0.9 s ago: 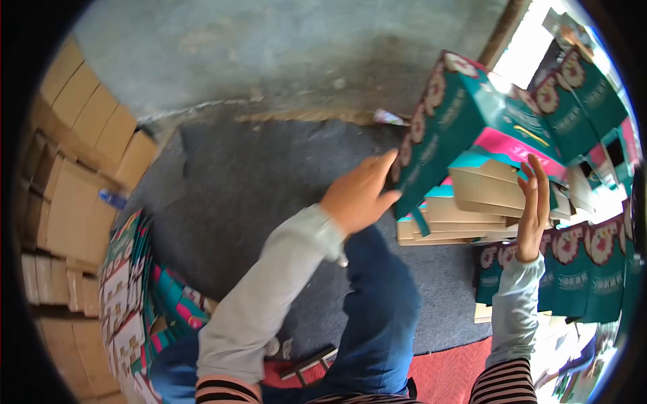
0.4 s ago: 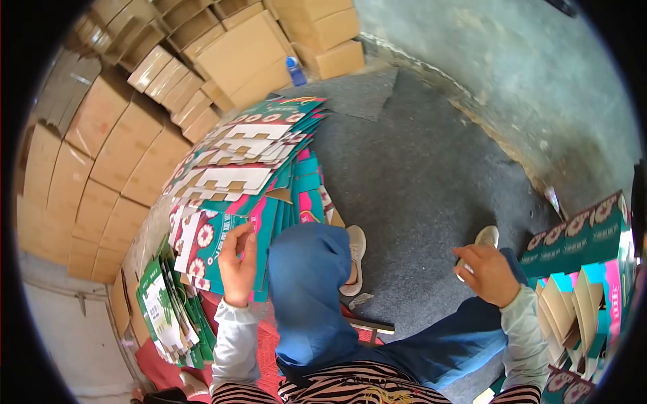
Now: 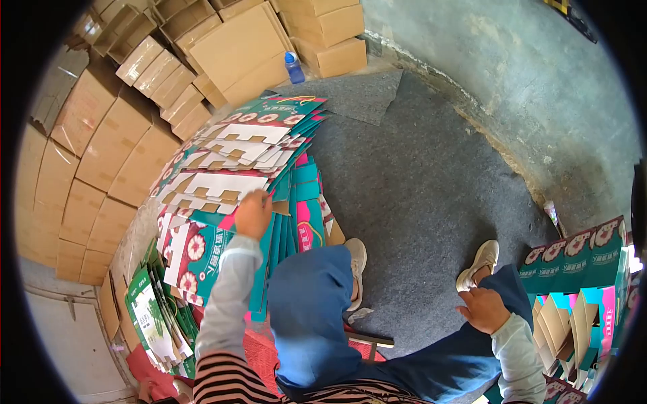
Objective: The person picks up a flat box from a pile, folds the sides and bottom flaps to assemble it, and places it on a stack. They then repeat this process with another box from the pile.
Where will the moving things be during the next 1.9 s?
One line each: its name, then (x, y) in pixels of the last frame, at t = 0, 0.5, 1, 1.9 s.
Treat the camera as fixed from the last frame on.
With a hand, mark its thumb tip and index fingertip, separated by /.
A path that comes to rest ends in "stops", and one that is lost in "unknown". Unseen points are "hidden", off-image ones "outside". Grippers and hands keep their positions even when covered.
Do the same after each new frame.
flat teal printed box: (253, 123) (278, 110) (289, 112) (453, 195)
left hand: (269, 199)/(264, 196) (277, 141)/(276, 140) (283, 150)/(283, 147) (339, 183)/(328, 159)
right hand: (458, 311)/(464, 300) (454, 306)/(455, 288) (451, 297)/(451, 278) (479, 211)/(480, 205)

